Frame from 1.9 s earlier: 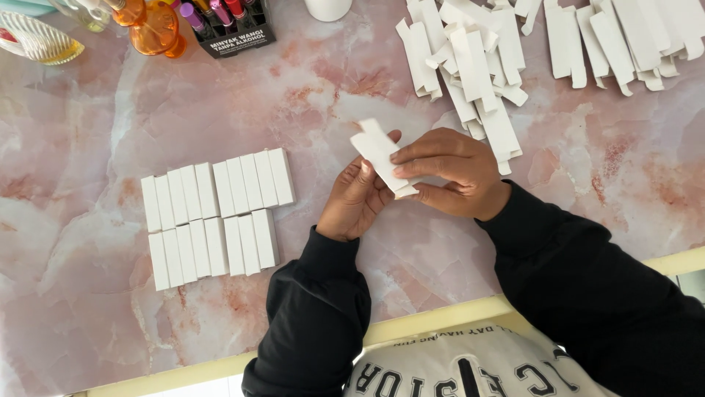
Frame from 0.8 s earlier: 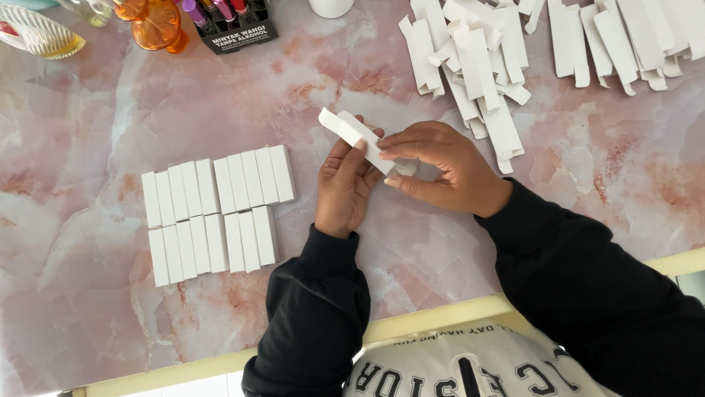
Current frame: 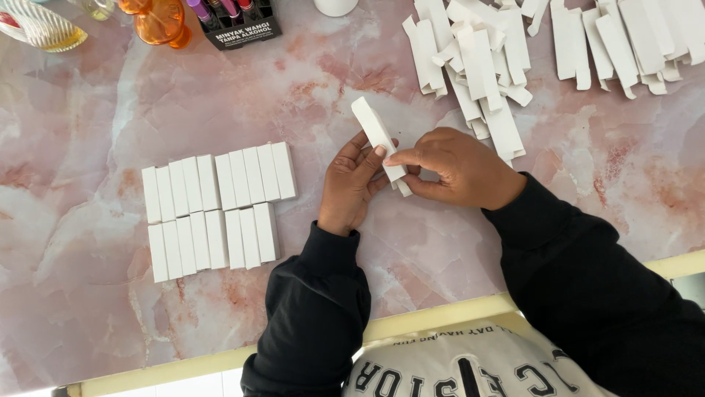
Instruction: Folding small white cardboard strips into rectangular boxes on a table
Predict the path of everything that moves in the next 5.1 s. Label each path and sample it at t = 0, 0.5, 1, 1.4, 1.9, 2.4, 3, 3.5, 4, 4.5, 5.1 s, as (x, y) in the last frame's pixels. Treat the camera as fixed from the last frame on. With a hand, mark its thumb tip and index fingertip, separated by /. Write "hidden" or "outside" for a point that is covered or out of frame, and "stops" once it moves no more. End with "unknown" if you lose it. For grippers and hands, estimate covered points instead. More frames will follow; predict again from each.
small white cardboard box: (380, 143) (357, 137) (355, 135) (354, 138) (359, 140) (356, 137) (363, 140) stops
left hand: (384, 147)/(376, 127) (350, 136)/(347, 125) (359, 138)/(350, 125) (357, 139)/(352, 130) (361, 143)/(359, 134) (343, 140)/(354, 128) (364, 144)/(360, 127) (362, 144)/(357, 127) (365, 146)/(360, 130) (361, 143)/(363, 131) (367, 145)/(360, 132)
right hand: (405, 176)/(388, 159) (400, 176)/(403, 148) (398, 158)/(402, 155) (401, 148)/(398, 146) (393, 149)/(399, 150) (408, 142)/(409, 120) (398, 159)/(407, 164) (401, 162)/(409, 149) (406, 158)/(416, 149) stops

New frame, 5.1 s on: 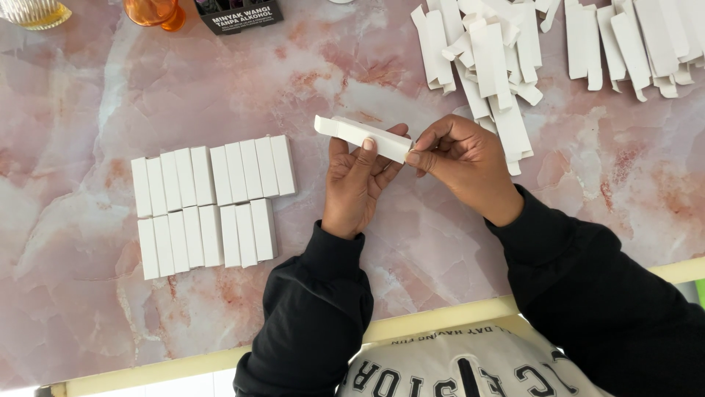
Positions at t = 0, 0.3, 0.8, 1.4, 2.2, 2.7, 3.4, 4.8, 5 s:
small white cardboard box: (366, 138) (368, 139) (366, 139) (368, 140) (365, 140) (361, 142) (363, 146) (406, 165) (403, 166)
left hand: (370, 142)/(363, 128) (368, 141)/(363, 127) (370, 143)/(365, 127) (376, 143)/(369, 128) (376, 146)/(358, 126) (374, 146)/(349, 138) (384, 148)/(353, 140) (402, 167)/(373, 120) (400, 169)/(370, 122)
right hand: (411, 156)/(421, 148) (412, 154)/(421, 148) (413, 159)/(419, 149) (411, 156)/(409, 148) (412, 156)/(413, 136) (403, 149)/(407, 140) (408, 145)/(406, 140) (398, 181)/(400, 158) (396, 193)/(398, 157)

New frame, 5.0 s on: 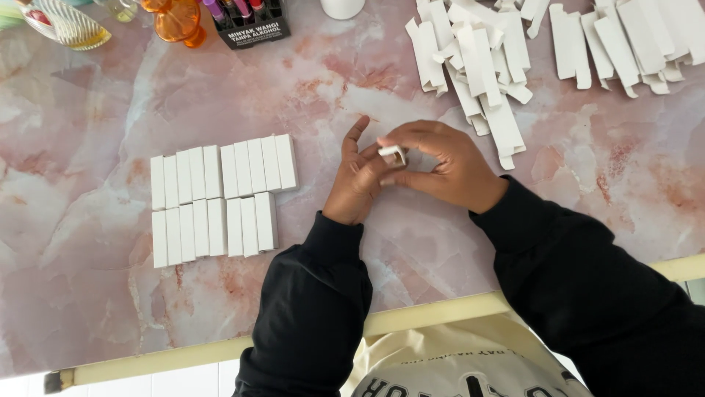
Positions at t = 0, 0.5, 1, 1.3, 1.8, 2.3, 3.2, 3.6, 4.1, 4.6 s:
small white cardboard box: (393, 157) (395, 150) (394, 149) (395, 145) (389, 141) (390, 144) (396, 135) (386, 133) (369, 173) (287, 215)
left hand: (391, 160)/(366, 122) (396, 163)/(364, 120) (389, 155)/(383, 121) (402, 156)/(396, 127) (393, 152)/(389, 126) (395, 152)/(393, 126) (393, 156)/(380, 112) (367, 140)/(356, 114) (382, 200)/(340, 159) (315, 271)/(302, 244)
right hand: (384, 178)/(385, 142) (398, 156)/(395, 127) (396, 161)/(395, 132) (400, 147)/(408, 129) (407, 141)/(411, 130) (411, 144)/(412, 135) (416, 125)/(418, 111) (398, 151)/(397, 127) (373, 208)/(366, 146) (294, 247)/(292, 211)

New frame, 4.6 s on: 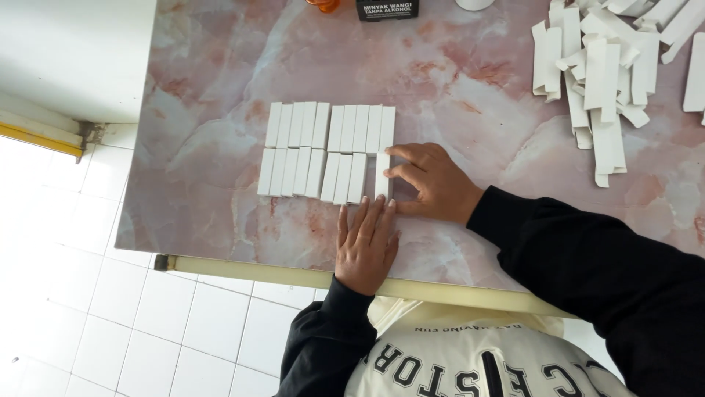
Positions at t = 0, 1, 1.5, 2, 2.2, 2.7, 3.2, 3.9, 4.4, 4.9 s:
white cardboard box blank with open flaps: (644, 64) (644, 64) (644, 64) (644, 64) (644, 64) (650, 57) (658, 75) (488, 126) (502, 136) (508, 132)
left hand: (397, 230)/(395, 203) (401, 230)/(356, 191) (489, 192)/(499, 165) (489, 180)/(502, 161) (533, 167)/(547, 144) (647, 104)/(628, 74) (635, 127)/(599, 78) (498, 146)/(486, 110) (518, 160)/(503, 125) (509, 150)/(490, 104)
right hand: (384, 204)/(389, 173) (370, 210)/(375, 177) (496, 173)/(498, 149) (499, 181)/(505, 155) (545, 172)/(551, 136) (625, 83)/(662, 56) (649, 90)/(675, 74) (488, 155)/(499, 122) (495, 161)/(505, 130) (499, 156)/(512, 115)

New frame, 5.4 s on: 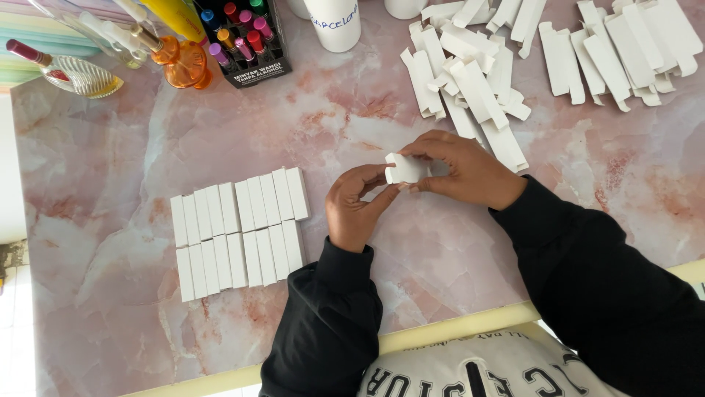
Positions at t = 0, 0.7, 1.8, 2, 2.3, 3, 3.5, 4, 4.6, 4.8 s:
white cardboard box blank with open flaps: (407, 169) (394, 173) (394, 158) (395, 161) (395, 152) (405, 143) (399, 159) (399, 158) (405, 155) (400, 158)
left hand: (404, 187)/(387, 167) (402, 182)/(384, 166) (379, 166)/(373, 152) (373, 169)/(374, 158) (366, 160)/(364, 155) (373, 160)/(372, 149) (376, 165)/(367, 151) (373, 166)/(366, 155) (380, 167)/(371, 155) (379, 168)/(368, 153)
right hand: (410, 189)/(401, 154) (400, 199)/(389, 161) (419, 154)/(419, 137) (422, 153)/(420, 141) (424, 143)/(424, 127) (427, 141)/(432, 126) (425, 151)/(425, 137) (429, 145)/(431, 135) (431, 133)/(433, 126) (424, 145)/(426, 137)

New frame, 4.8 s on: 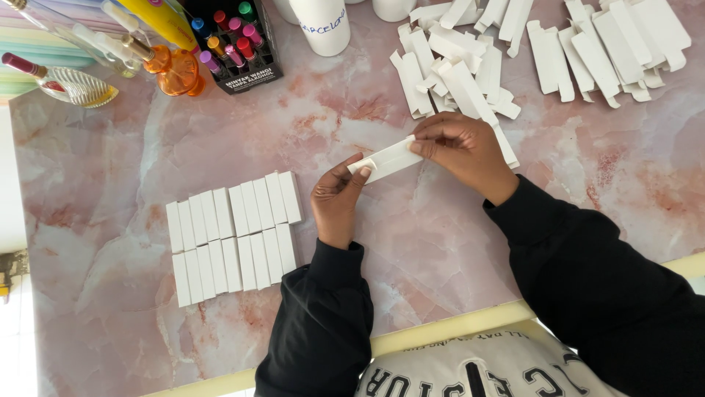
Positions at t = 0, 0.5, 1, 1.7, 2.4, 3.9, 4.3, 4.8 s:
white cardboard box blank with open flaps: (388, 160) (386, 158) (383, 153) (393, 144) (379, 158) (383, 158) (384, 152) (397, 153)
left hand: (368, 170)/(358, 155) (358, 164)/(351, 158) (355, 158)/(351, 152) (364, 168)/(359, 150) (353, 160)/(349, 148) (358, 165)/(356, 156) (348, 167)/(343, 140) (389, 175)/(379, 156)
right hand: (411, 147)/(413, 139) (410, 146)/(411, 141) (418, 154)/(421, 135) (419, 141)/(427, 125) (411, 164)/(410, 147) (404, 159)/(408, 160) (411, 148)/(412, 144) (394, 173)/(394, 142)

